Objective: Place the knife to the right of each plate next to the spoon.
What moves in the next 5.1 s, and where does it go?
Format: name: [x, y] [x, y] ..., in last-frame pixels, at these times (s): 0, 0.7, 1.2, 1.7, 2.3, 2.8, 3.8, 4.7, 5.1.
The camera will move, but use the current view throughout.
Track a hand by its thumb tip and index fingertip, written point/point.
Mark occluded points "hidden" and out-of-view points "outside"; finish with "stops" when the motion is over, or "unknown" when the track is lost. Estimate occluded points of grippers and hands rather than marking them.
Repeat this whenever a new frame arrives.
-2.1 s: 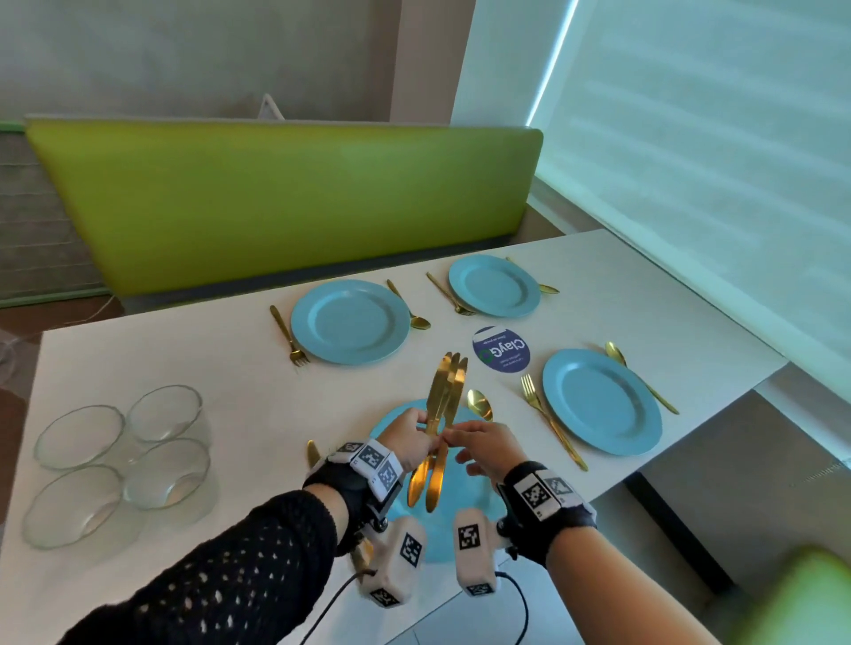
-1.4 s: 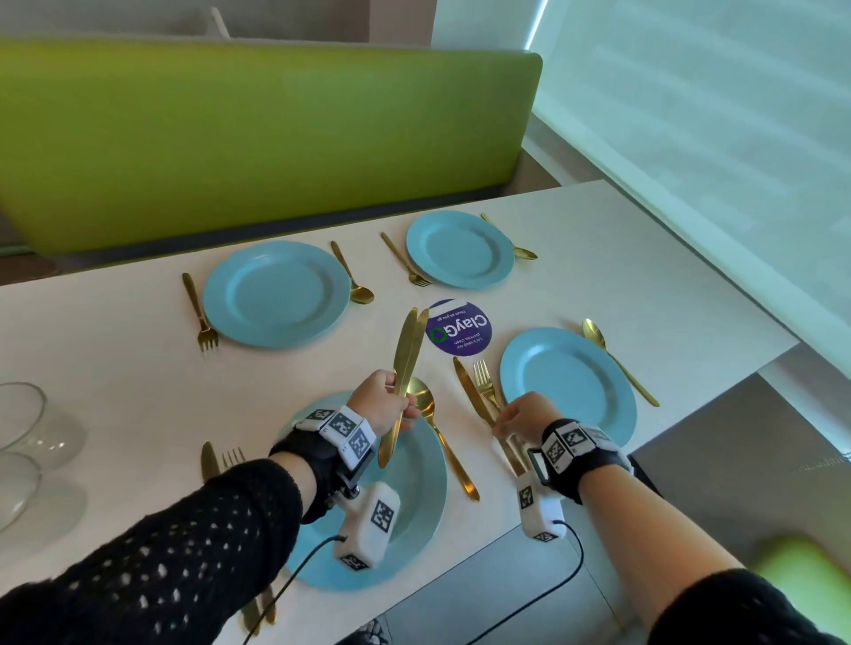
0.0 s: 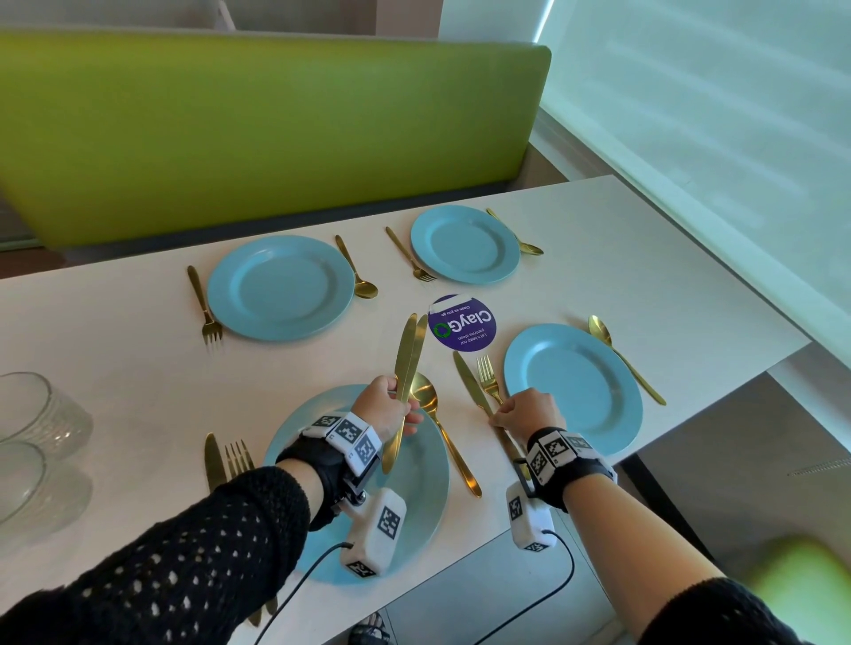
gold knife: [488, 411] [488, 409] hidden hidden [487, 393] stops
gold knife: [407, 386] [411, 378] [419, 379] [366, 378] [400, 267] [394, 265] [389, 245] [400, 266] [400, 266]
gold knife: [400, 386] [404, 380] [397, 366] [353, 351] [278, 286] [270, 263] [264, 265] [272, 278] [219, 328]
left hand: [408, 400]/[405, 384] [410, 394]/[406, 377] [406, 382]/[409, 371] [371, 365]/[370, 352] [282, 287]/[291, 283] [274, 268]/[280, 263] [269, 266]/[276, 261] [269, 290]/[276, 279] [207, 346]/[214, 317]
right hand: [490, 419]/[494, 421] [494, 416]/[497, 420] [426, 376]/[412, 367] [374, 368]/[366, 366] [413, 277]/[413, 280] [403, 273]/[409, 276] [397, 243]/[403, 256] [322, 256]/[316, 246] [209, 349]/[211, 359]

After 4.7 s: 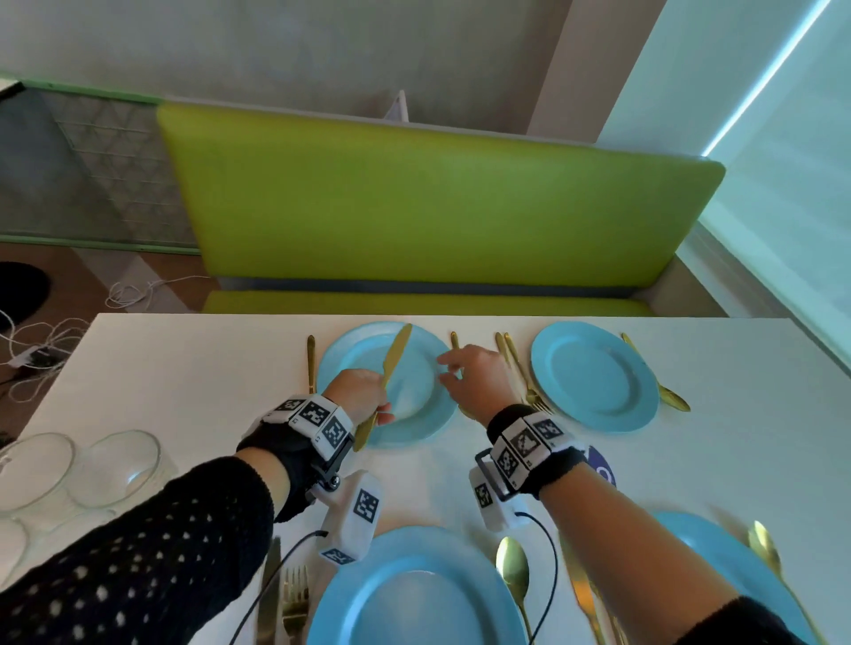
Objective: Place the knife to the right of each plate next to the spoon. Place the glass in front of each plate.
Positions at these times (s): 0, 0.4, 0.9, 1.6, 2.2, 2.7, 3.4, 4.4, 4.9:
gold knife: [383, 383] [317, 449] [224, 463] [280, 382] [288, 370] [292, 368] [293, 368] [295, 394] [295, 394]
left hand: [377, 397]/[387, 382] [303, 463]/[318, 424] [197, 419]/[205, 402] [177, 331]/[165, 323] [196, 323]/[189, 316] [199, 324]/[194, 318] [198, 329]/[192, 321] [108, 426]/[90, 426] outside
right hand: [440, 373]/[436, 358] [305, 473]/[304, 482] [227, 461]/[233, 456] [287, 388]/[300, 388] [307, 368]/[309, 375] [307, 369]/[309, 374] [310, 368]/[311, 375] [207, 469]/[236, 459] outside/[177, 536]

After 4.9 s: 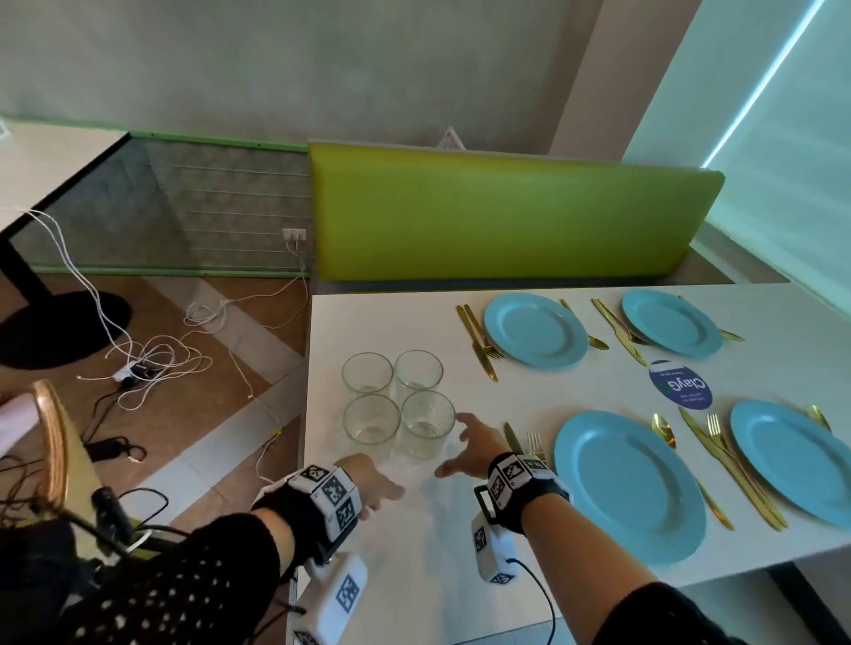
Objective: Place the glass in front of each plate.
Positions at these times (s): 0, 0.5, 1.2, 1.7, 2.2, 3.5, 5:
clear drinking glass: [372, 427] [371, 427] [488, 390] [649, 335] [675, 330] [688, 366] [687, 372]
clear drinking glass: [425, 423] [426, 422] [576, 379] [768, 367] [782, 363] [769, 369] [771, 362]
left hand: [406, 485]/[382, 500] [394, 464]/[353, 412] [511, 424]/[479, 371] [673, 363]/[631, 325] [700, 357]/[661, 325] [704, 390]/[670, 354] [400, 436]/[372, 443]
right hand: [434, 470]/[457, 416] [406, 454]/[437, 406] [549, 399]/[582, 380] [738, 375]/[773, 377] [752, 368]/[787, 380] [753, 388]/[801, 385] [422, 416]/[446, 384]

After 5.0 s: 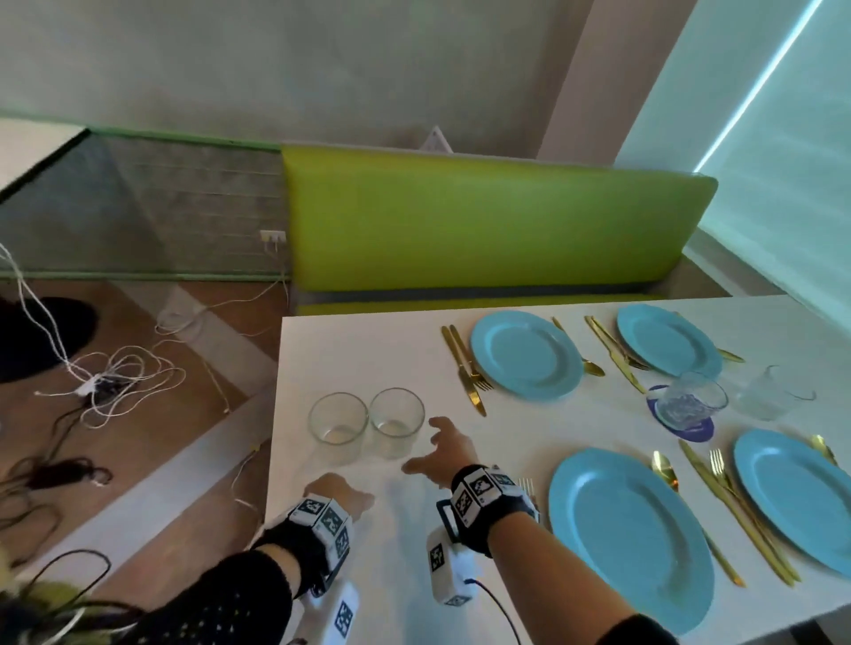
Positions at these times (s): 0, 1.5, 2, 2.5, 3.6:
clear drinking glass: [339, 427] [520, 386] [536, 389] [546, 405] [556, 416]
clear drinking glass: [396, 422] [624, 402] stops
left hand: [375, 489]/[345, 494] [534, 421]/[503, 377] [550, 424]/[515, 381] [555, 442]/[525, 398] [569, 451]/[524, 401]
right hand: [400, 465]/[427, 423] [603, 416]/[639, 409] [605, 417]/[640, 408] [623, 433]/[662, 412] [676, 453]/[706, 431]

